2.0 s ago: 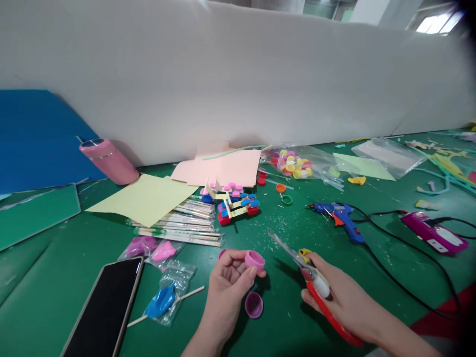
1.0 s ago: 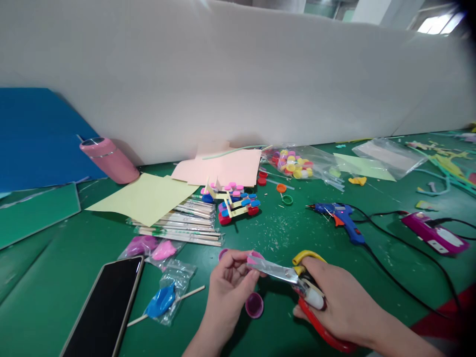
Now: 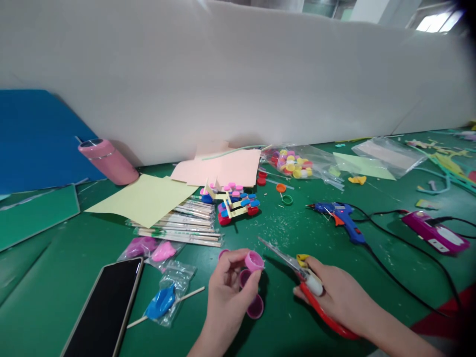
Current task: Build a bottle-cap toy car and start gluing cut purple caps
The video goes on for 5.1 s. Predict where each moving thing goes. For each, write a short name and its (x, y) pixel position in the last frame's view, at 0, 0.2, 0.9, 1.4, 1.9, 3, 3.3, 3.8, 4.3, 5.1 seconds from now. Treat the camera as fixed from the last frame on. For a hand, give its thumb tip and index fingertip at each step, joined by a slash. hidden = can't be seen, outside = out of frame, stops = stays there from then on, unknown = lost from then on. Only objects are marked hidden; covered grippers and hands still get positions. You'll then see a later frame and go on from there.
pink-purple bottle cap: (254, 261) (250, 258) (251, 259) (252, 260) (247, 258) (245, 256) (247, 255) (251, 257) stops
scissors with red and yellow handles: (305, 276) (306, 285) (306, 288) (305, 300) (300, 298) (293, 294) (297, 288) (302, 284) (301, 283) (298, 283)
left hand: (260, 269)/(251, 256) (256, 265)/(248, 255) (258, 267)/(250, 255) (258, 268)/(249, 257) (253, 265)/(245, 257) (250, 260)/(242, 253) (254, 261)/(246, 250) (258, 268)/(250, 254) stops
right hand: (298, 291)/(307, 284) (305, 304)/(311, 288) (300, 312)/(310, 294) (304, 328)/(309, 315) (299, 329)/(306, 317) (292, 321)/(306, 327) (296, 314)/(305, 298) (299, 310)/(310, 291) (294, 304)/(306, 287) (296, 302)/(306, 286)

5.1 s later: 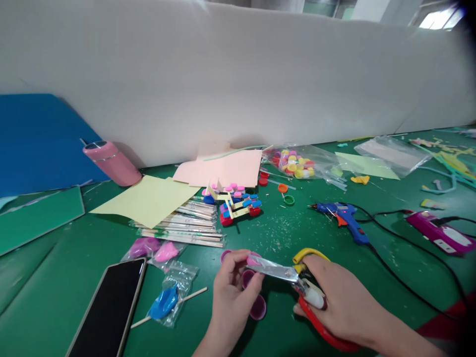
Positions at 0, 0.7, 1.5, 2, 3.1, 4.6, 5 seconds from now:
scissors with red and yellow handles: (300, 284) (307, 264) (297, 287) (299, 282) (294, 293) (302, 281) (296, 288)
left hand: (261, 270)/(255, 258) (260, 270)/(252, 258) (254, 269)/(248, 256) (253, 269)/(247, 256) (250, 268)/(243, 261) (253, 270)/(247, 262) (252, 272)/(246, 263)
right hand: (299, 303)/(309, 287) (299, 282)/(309, 276) (292, 308)/(302, 292) (293, 306)/(303, 302) (293, 321)/(305, 321) (297, 303)/(301, 292) (295, 309)/(300, 284)

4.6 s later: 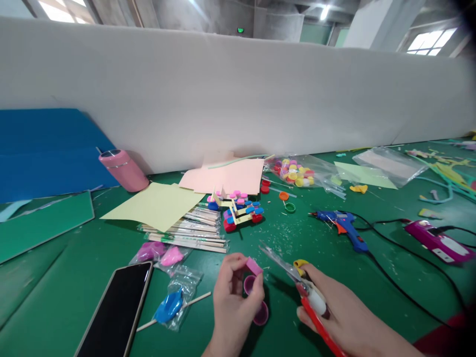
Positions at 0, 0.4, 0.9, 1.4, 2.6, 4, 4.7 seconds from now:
scissors with red and yellow handles: (303, 286) (298, 293) (296, 293) (300, 294) (298, 295) (302, 292) (299, 291)
right hand: (299, 308)/(303, 297) (297, 315)/(302, 290) (293, 313)/(304, 314) (298, 315)/(302, 290) (296, 316)/(304, 300) (301, 315)/(306, 298) (298, 312)/(303, 291)

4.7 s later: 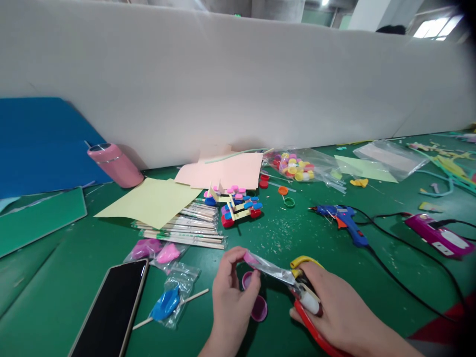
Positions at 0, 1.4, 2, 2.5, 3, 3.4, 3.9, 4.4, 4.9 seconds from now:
pink-purple bottle cap: (251, 260) (246, 259) (249, 261) (249, 262) (246, 262) (248, 263) (257, 270) (253, 262) (252, 264)
left hand: (252, 270)/(248, 255) (253, 268)/(245, 256) (254, 270)/(249, 257) (254, 271)/(250, 260) (253, 268)/(247, 258) (254, 270)/(250, 261) (260, 277)/(255, 264) (255, 271)/(249, 258) (255, 272)/(250, 261)
right hand: (297, 308)/(302, 286) (289, 305)/(301, 307) (296, 308)/(301, 284) (293, 305)/(302, 291) (292, 321)/(303, 319) (292, 304)/(300, 290) (291, 302)/(308, 310) (296, 306)/(303, 282) (292, 308)/(300, 302)

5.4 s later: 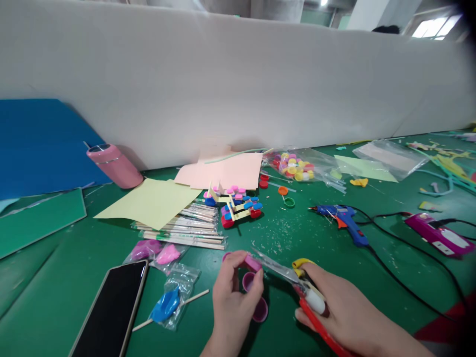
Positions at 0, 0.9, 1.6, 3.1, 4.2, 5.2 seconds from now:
right hand: (301, 310)/(307, 294) (296, 314)/(305, 298) (300, 311)/(308, 294) (296, 297)/(306, 290) (300, 300)/(304, 284) (307, 300)/(314, 287)

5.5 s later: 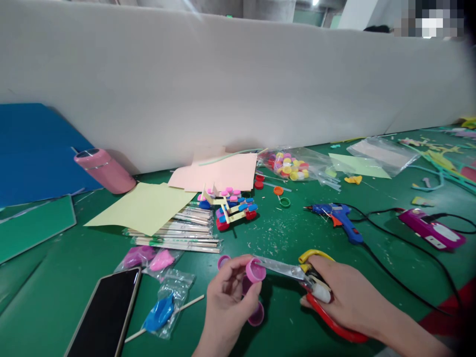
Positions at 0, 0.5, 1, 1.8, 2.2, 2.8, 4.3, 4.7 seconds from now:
pink-purple bottle cap: (256, 271) (252, 269) (245, 266) (247, 267) (245, 267) (246, 263) (248, 266) (249, 267)
scissors with red and yellow handles: (309, 281) (305, 286) (303, 286) (300, 294) (297, 294) (299, 297) stops
left hand: (262, 281)/(253, 262) (257, 279)/(249, 261) (252, 275)/(245, 263) (249, 276)/(244, 263) (249, 275)/(243, 262) (255, 272)/(247, 255) (251, 279)/(247, 259) (250, 279)/(247, 259)
right hand: (305, 299)/(315, 285) (302, 310)/(311, 304) (297, 306)/(308, 301) (298, 324)/(306, 307) (295, 322)/(301, 306) (295, 321)/(302, 308) (296, 319)/(301, 299) (296, 322)/(301, 303)

